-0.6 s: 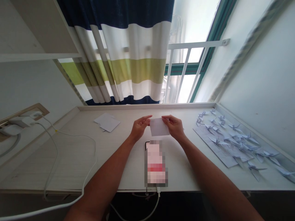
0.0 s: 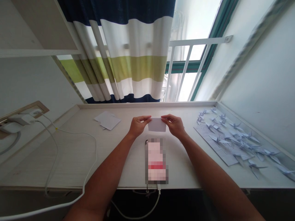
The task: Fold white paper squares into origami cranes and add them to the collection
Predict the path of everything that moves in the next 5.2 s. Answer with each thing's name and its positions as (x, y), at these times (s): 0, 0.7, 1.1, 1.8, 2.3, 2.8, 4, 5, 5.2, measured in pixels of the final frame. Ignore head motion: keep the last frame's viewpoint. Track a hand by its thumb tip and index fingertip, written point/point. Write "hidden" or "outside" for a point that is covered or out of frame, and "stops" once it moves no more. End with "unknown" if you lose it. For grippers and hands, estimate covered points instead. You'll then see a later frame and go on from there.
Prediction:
white paper square: (157, 125) (157, 126) (157, 128) (156, 130) (157, 132) (159, 129) (160, 109) stops
left hand: (152, 119)/(151, 116) (154, 120)/(154, 119) (155, 123)/(156, 122) (156, 123)/(156, 122) (156, 123)/(156, 123) (155, 121)/(154, 121) (157, 121)/(156, 120) (162, 123)/(160, 126) (161, 122)/(160, 126)
right hand: (161, 119)/(161, 117) (160, 120)/(160, 120) (158, 122)/(157, 123) (157, 123)/(156, 124) (157, 123)/(157, 124) (160, 120)/(159, 122) stops

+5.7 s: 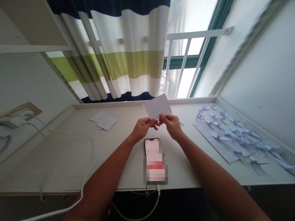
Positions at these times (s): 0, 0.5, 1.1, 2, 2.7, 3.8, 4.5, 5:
white paper square: (158, 107) (155, 109) (154, 108) (153, 111) (152, 113) (154, 110) stops
right hand: (160, 114)/(159, 121) (161, 113)/(160, 122) (164, 112)/(162, 120) (159, 118)/(158, 122) (161, 114)/(162, 122) (167, 111)/(167, 118) (158, 120)/(158, 122) (161, 115)/(159, 121)

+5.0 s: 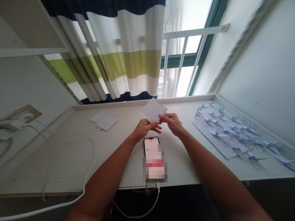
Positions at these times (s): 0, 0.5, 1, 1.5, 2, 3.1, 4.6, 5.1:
white paper square: (153, 110) (151, 110) (152, 113) (153, 113) (152, 118) (158, 117) (160, 122) (160, 123)
thin white paper strip: hidden (178, 132) (180, 137) stops
left hand: (159, 121)/(161, 122) (157, 120)/(156, 123) (148, 113)/(148, 114) (147, 113)/(148, 115) (142, 116)/(146, 114) (157, 123)/(155, 122) (157, 123)/(155, 126) (158, 125)/(156, 129)
right hand: (159, 114)/(158, 120) (174, 104)/(169, 108) (160, 115)/(160, 119) (163, 112)/(161, 113) (164, 114)/(161, 113) (158, 115)/(158, 119) (159, 113)/(159, 118) (162, 111)/(161, 113)

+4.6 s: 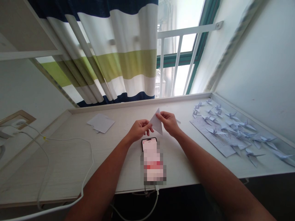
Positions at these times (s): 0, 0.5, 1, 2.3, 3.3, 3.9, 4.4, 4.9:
right hand: (156, 113)/(156, 118) (158, 112)/(158, 113) (159, 111)/(155, 113) (161, 109)/(157, 112) (159, 110)/(156, 113) (160, 109)/(158, 113) (158, 111)/(158, 116) (156, 114)/(156, 119)

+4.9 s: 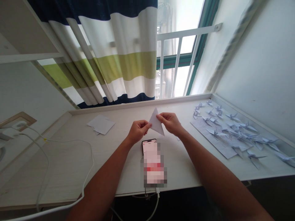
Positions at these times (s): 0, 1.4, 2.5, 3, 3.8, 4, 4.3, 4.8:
white paper square: (156, 122) (141, 123) (143, 117) (150, 125) (153, 127) stops
left hand: (153, 124)/(150, 129) (135, 111)/(136, 114) (135, 113)/(133, 106) (153, 126)/(155, 119) (151, 122)/(155, 118) (152, 123)/(155, 119) (151, 121)/(155, 119) (147, 120)/(149, 118)
right hand: (156, 115)/(156, 121) (150, 123)/(152, 130) (154, 116)/(154, 122) (153, 118)/(154, 122) (151, 119)/(156, 119) (151, 119)/(156, 119) (151, 119)/(156, 119) (155, 119)/(154, 121)

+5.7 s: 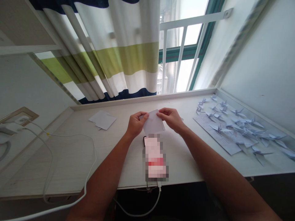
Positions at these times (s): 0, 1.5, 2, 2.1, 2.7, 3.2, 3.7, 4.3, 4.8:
left hand: (149, 114)/(149, 115) (148, 114)/(149, 115) (154, 120)/(156, 118) (155, 121)/(157, 119) (153, 116)/(154, 118) (151, 114)/(152, 117) (148, 113)/(149, 116) (147, 112)/(147, 112) (147, 113)/(148, 110)
right hand: (155, 113)/(157, 114) (157, 112)/(155, 114) (157, 111)/(157, 114) (157, 111)/(158, 114) (160, 108)/(160, 112) (158, 108)/(159, 112) (155, 113)/(157, 116) (157, 111)/(157, 114) (159, 111)/(158, 111)

